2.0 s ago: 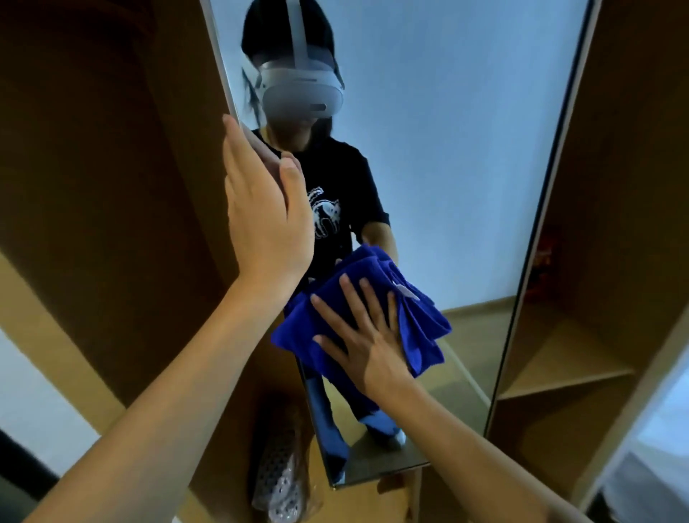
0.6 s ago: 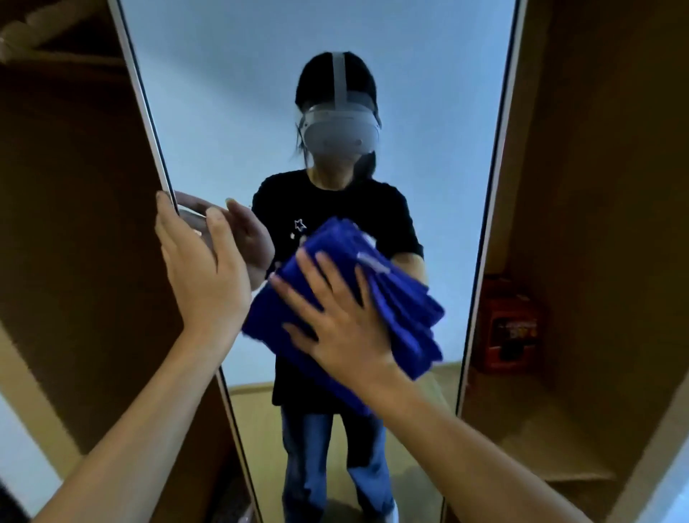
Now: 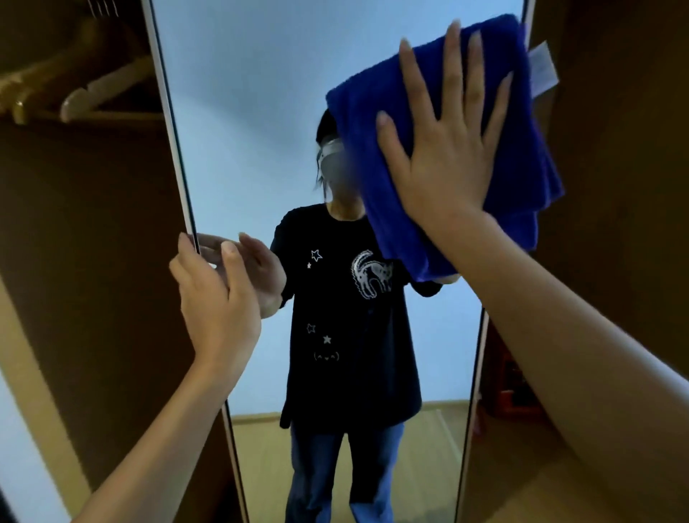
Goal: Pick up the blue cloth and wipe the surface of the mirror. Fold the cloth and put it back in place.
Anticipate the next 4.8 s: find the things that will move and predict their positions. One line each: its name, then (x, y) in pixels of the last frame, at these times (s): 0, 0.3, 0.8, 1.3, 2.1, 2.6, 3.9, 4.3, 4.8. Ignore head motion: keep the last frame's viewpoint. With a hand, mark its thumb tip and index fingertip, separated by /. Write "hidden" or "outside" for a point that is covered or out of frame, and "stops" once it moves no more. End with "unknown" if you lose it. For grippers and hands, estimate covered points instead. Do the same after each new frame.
blue cloth: (444, 146) (407, 228) (447, 170) (342, 44) (358, 220) (464, 278) outside outside outside
framed full-length mirror: (344, 286) (345, 289) (346, 291) (345, 297) (343, 293) outside stops
left hand: (229, 243)/(183, 227) (220, 237)/(184, 225) (182, 117)/(188, 124) (169, 103)/(190, 123) (156, 113)/(183, 116) (379, 266)/(369, 237) (364, 507)/(363, 506) outside outside
right hand: (386, 108)/(414, 41) (345, 214)/(343, 158) (380, 139)/(393, 73) outside (297, 205)/(294, 149) (401, 258)/(413, 205) outside outside outside

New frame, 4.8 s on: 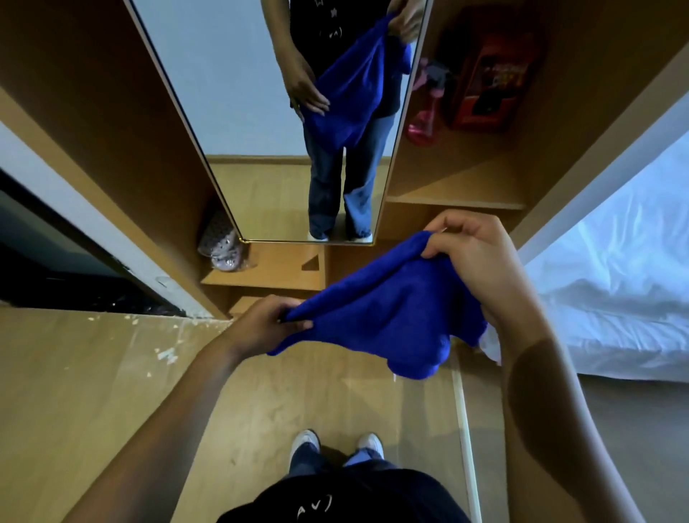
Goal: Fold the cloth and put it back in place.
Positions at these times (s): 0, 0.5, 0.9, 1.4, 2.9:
blue cloth: (393, 307) (336, 268) (316, 277) (324, 296) (354, 322)
left hand: (314, 325)/(312, 332) (236, 253)/(242, 250) (207, 247)/(204, 232) (232, 245)/(223, 263) (305, 338)/(312, 311)
right hand: (426, 247)/(415, 246) (425, 237)/(432, 230) (426, 248)/(425, 230) (413, 247)/(424, 250) (369, 300)/(353, 291)

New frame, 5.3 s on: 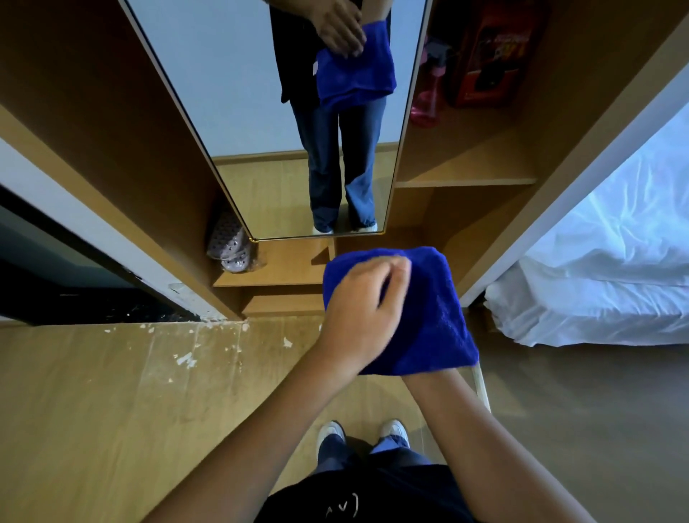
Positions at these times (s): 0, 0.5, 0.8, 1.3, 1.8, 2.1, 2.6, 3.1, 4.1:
blue cloth: (407, 311) (350, 315) (347, 315) (365, 318) (405, 309) (456, 284) (493, 190) (480, 149) (483, 137)

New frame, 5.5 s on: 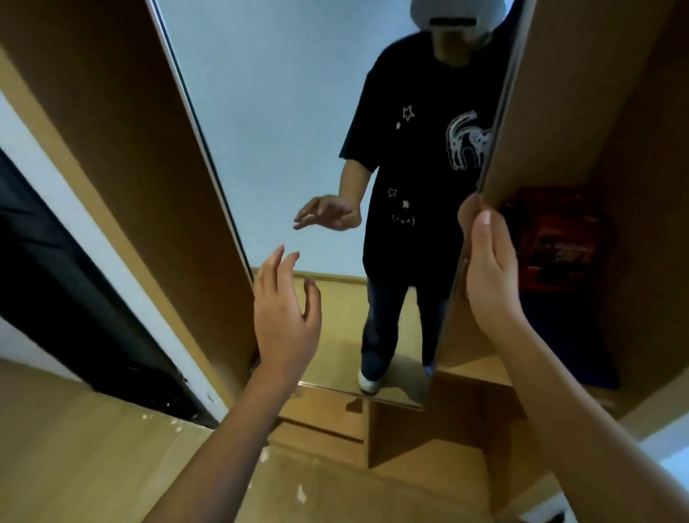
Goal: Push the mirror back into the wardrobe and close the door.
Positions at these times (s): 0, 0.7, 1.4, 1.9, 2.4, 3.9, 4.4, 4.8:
framed full-length mirror: (344, 173) (356, 138) (362, 165) (358, 165) (348, 181) (314, 133) (331, 129) (343, 133)
left hand: (309, 276)/(295, 250) (243, 192)/(210, 181) (252, 171)/(252, 163) (298, 153)/(313, 153) (306, 155)/(317, 163) (270, 71)/outside (313, 62)/outside (325, 60)/outside
right hand: (485, 217)/(466, 206) (481, 196)/(454, 196) (455, 241)/(442, 234) (344, 276)/(362, 251) (278, 278)/(310, 251) (285, 263)/(289, 231) (312, 236)/(308, 202) (329, 214)/(320, 192)

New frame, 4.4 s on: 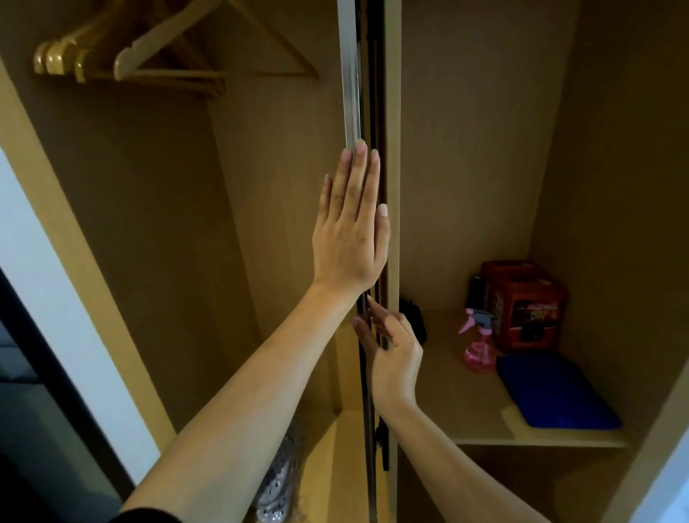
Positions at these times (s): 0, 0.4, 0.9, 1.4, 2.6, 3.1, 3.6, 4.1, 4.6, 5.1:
blue cloth: (554, 389) (554, 389) (554, 389) (554, 389) (549, 392) (554, 399) (492, 429) (448, 403) (390, 330) (355, 182)
framed full-length mirror: (357, 237) (356, 232) (359, 217) stops
left hand: (378, 201)/(365, 156) (380, 198)/(367, 155) (426, 263)/(429, 222) (527, 378)/(519, 347) (534, 387)/(509, 387) (536, 390)/(532, 365) (502, 399)/(500, 380) (450, 362)/(449, 336) (385, 274)/(392, 241) (322, 116)/(318, 89)
right hand: (368, 329)/(369, 300) (376, 308)/(365, 290) (407, 339)/(413, 308) (561, 392)/(565, 377) (546, 380)/(537, 369) (549, 391)/(537, 375) (495, 413)/(508, 383) (479, 365)/(491, 334) (431, 289)/(397, 287) (386, 135)/(438, 76)

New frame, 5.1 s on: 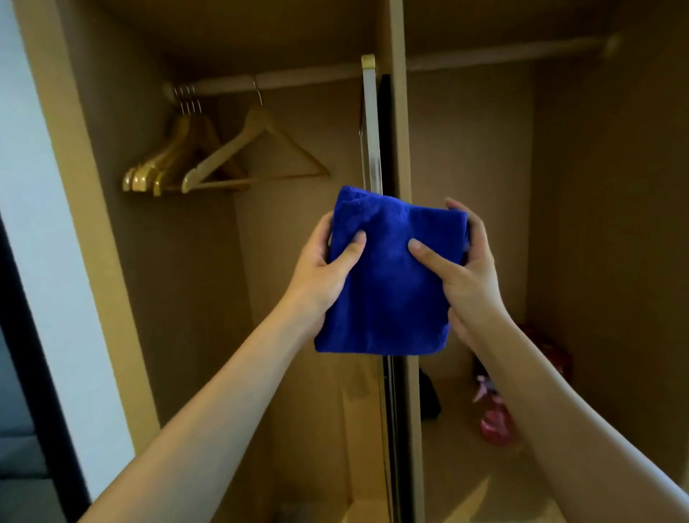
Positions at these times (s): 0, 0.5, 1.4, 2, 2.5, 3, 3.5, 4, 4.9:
blue cloth: (390, 275) (378, 124) (387, 272) (388, 307) (393, 356) (398, 446) (398, 468) outside outside
left hand: (364, 229)/(359, 208) (349, 62)/(334, 64) (370, 242)/(359, 221) (376, 279)/(363, 258) (381, 328)/(366, 309) (391, 429)/(378, 406) (389, 451)/(377, 427) outside outside
right hand: (413, 241)/(446, 200) (411, 92)/(383, 57) (401, 255)/(383, 236) (385, 285)/(391, 254) (389, 334)/(393, 305) (397, 437)/(393, 406) (397, 459)/(396, 431) outside outside

